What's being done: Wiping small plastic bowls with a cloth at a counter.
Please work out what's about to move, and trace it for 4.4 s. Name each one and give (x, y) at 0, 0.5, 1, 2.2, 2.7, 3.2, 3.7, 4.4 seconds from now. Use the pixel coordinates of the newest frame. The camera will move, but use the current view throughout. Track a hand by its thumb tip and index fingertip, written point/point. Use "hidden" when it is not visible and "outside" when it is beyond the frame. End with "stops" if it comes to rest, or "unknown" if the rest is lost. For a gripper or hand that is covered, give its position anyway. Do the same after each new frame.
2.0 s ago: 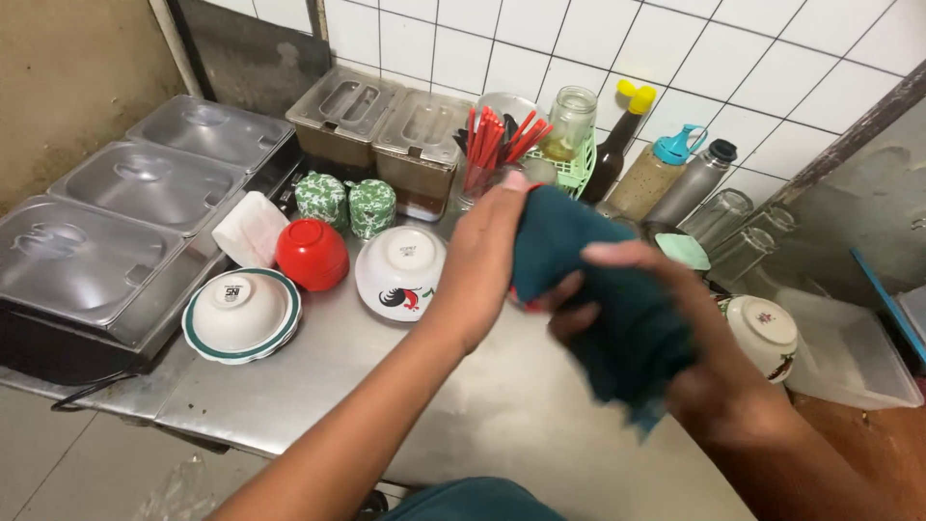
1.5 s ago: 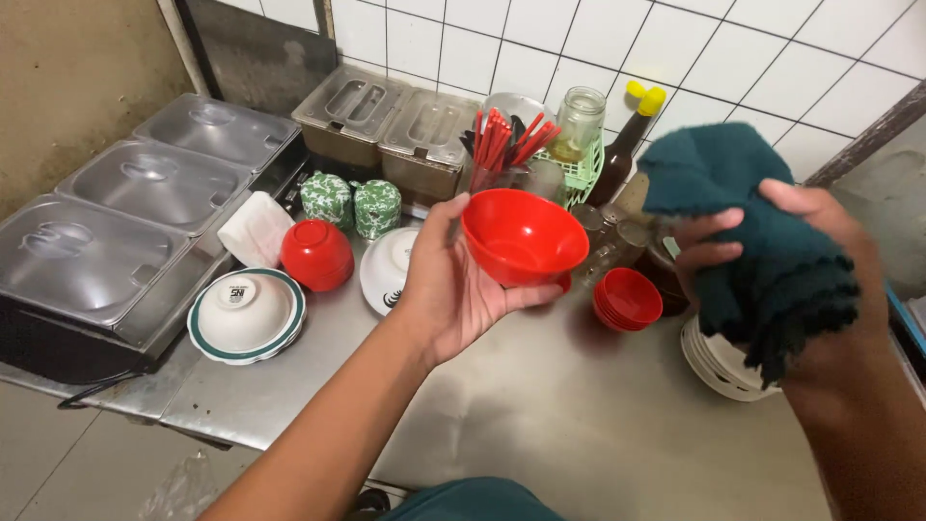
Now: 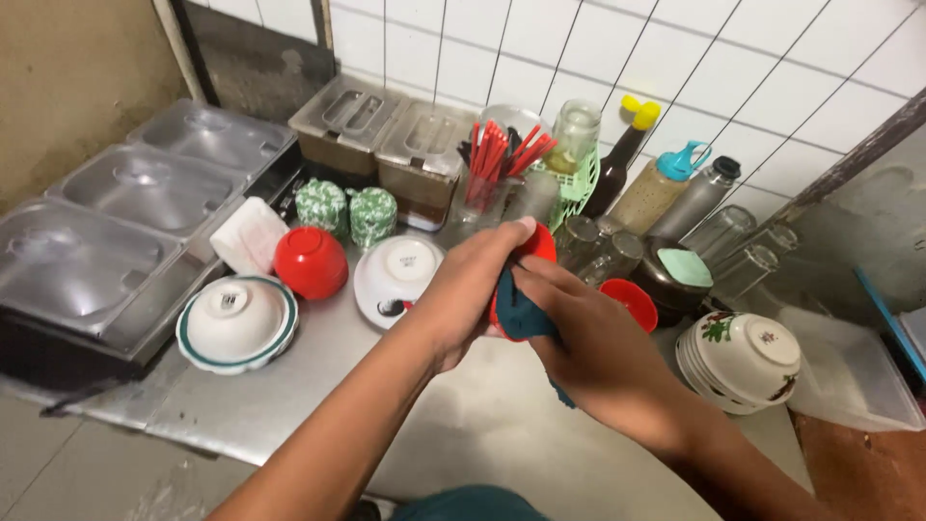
red plastic bowl: (527, 271) (527, 276) (522, 270) (522, 263) (510, 280) (536, 307) (560, 309) (600, 248)
dark teal cloth: (527, 311) (557, 367) (583, 348) (568, 384) (670, 270) (574, 322) (580, 345) (571, 326)
left hand: (525, 218)/(537, 245) (524, 233)/(537, 258) (552, 239)/(556, 245) (554, 238)/(542, 238) (485, 243)/(514, 246) (517, 231)/(555, 260) (580, 263)/(552, 272) (569, 228)/(559, 250)
right hand: (534, 328)/(507, 282) (530, 362)/(523, 348) (570, 311)/(558, 294) (537, 340)/(522, 318) (725, 217)/(649, 219) (602, 270)/(586, 264) (572, 302)/(560, 308) (603, 285)/(587, 283)

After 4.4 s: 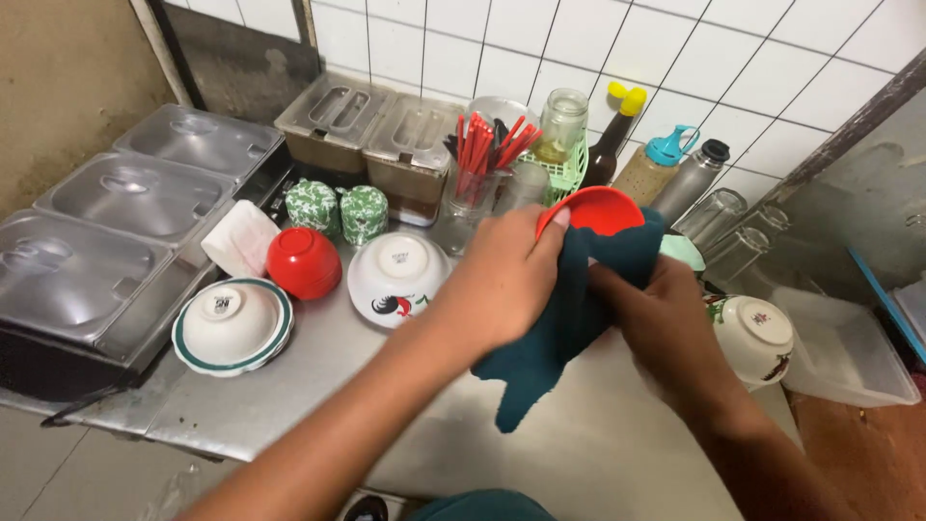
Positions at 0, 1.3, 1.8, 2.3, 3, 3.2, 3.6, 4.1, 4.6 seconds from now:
red plastic bowl: (590, 232) (551, 315) (560, 325) (523, 373) (559, 305) (515, 395) (553, 311) (552, 305) (547, 324)
dark teal cloth: (564, 311) (572, 348) (582, 349) (559, 382) (550, 361) (544, 369) (547, 364) (537, 373) (532, 386)
left hand: (557, 212)/(549, 235) (574, 277)/(554, 298) (567, 267)/(558, 308) (550, 292)/(537, 319) (517, 275)/(537, 295) (543, 301)/(528, 339) (537, 285)/(541, 298) (519, 274)/(531, 287) (528, 293)/(534, 306)
right hand: (595, 269)/(580, 268) (571, 330)/(574, 319) (575, 342)/(580, 329) (554, 359)/(552, 326) (559, 342)/(550, 343) (561, 368)/(562, 350) (553, 345)/(549, 351) (555, 348)/(551, 358) (545, 361)/(541, 373)

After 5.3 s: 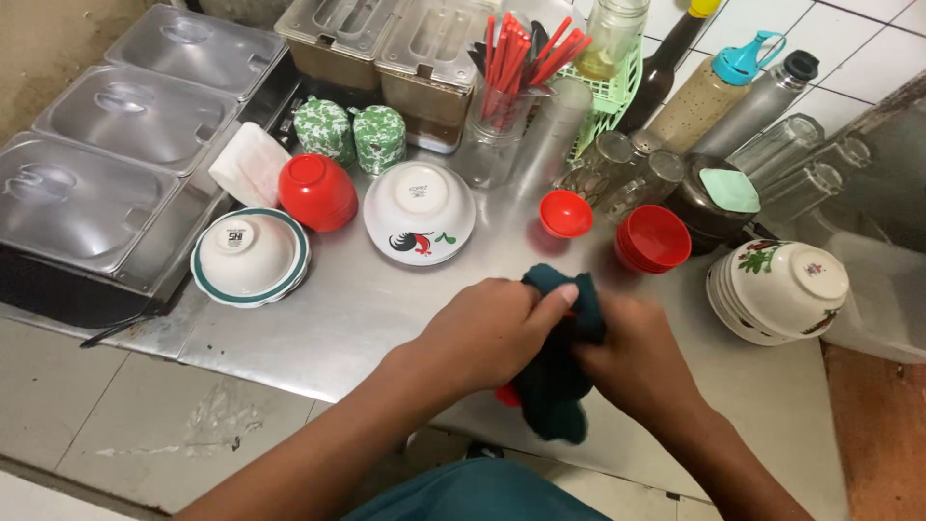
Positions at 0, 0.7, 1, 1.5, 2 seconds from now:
red plastic bowl: (524, 369) (492, 315) (458, 329) (479, 377) (393, 356)
dark teal cloth: (557, 355) (604, 315) (706, 309) (786, 400) (618, 366)
left hand: (567, 294)/(532, 329) (439, 264)/(493, 266) (402, 300)/(458, 282) (429, 357)/(473, 332) (340, 361)/(387, 321)
right hand: (572, 334)/(579, 319) (656, 306)/(609, 286) (835, 315)/(723, 269) (804, 384)/(765, 357) (499, 502)/(467, 452)

